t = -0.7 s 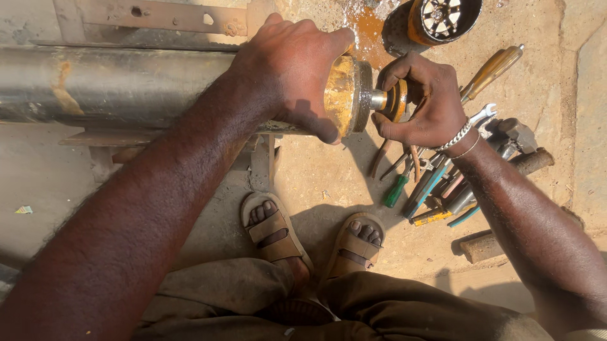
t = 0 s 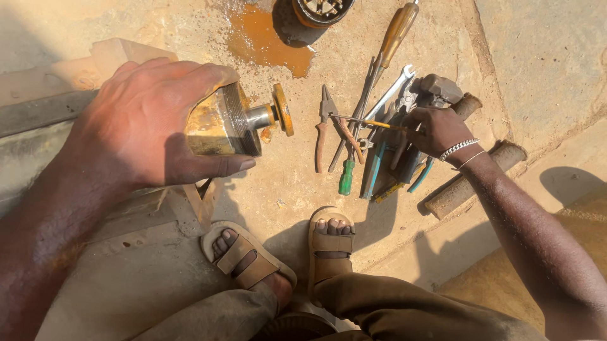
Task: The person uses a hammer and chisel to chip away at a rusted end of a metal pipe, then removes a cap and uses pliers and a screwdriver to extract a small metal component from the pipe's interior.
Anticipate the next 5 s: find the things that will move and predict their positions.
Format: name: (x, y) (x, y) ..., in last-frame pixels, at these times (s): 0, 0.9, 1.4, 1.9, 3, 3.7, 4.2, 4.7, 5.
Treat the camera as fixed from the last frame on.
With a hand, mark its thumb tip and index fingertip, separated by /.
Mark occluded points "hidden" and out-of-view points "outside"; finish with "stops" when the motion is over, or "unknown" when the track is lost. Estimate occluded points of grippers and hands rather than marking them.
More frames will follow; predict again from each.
yellow utility knife: (388, 191) (393, 178) (395, 172) (312, 161) (306, 132) (304, 146) (298, 154) (291, 155) (309, 125)
left hand: (249, 171)/(227, 73) (253, 86)/(255, 33) (270, 100)/(248, 43) (253, 60)/(240, 66) (265, 58)/(255, 55) stops
right hand: (403, 135)/(403, 122) (389, 155)/(403, 143) (383, 166)/(407, 163) (323, 151)/(325, 128) (314, 138)/(326, 129) (317, 141)/(331, 121) (329, 135)/(335, 119) (334, 129)/(331, 110) (332, 131)/(340, 116)

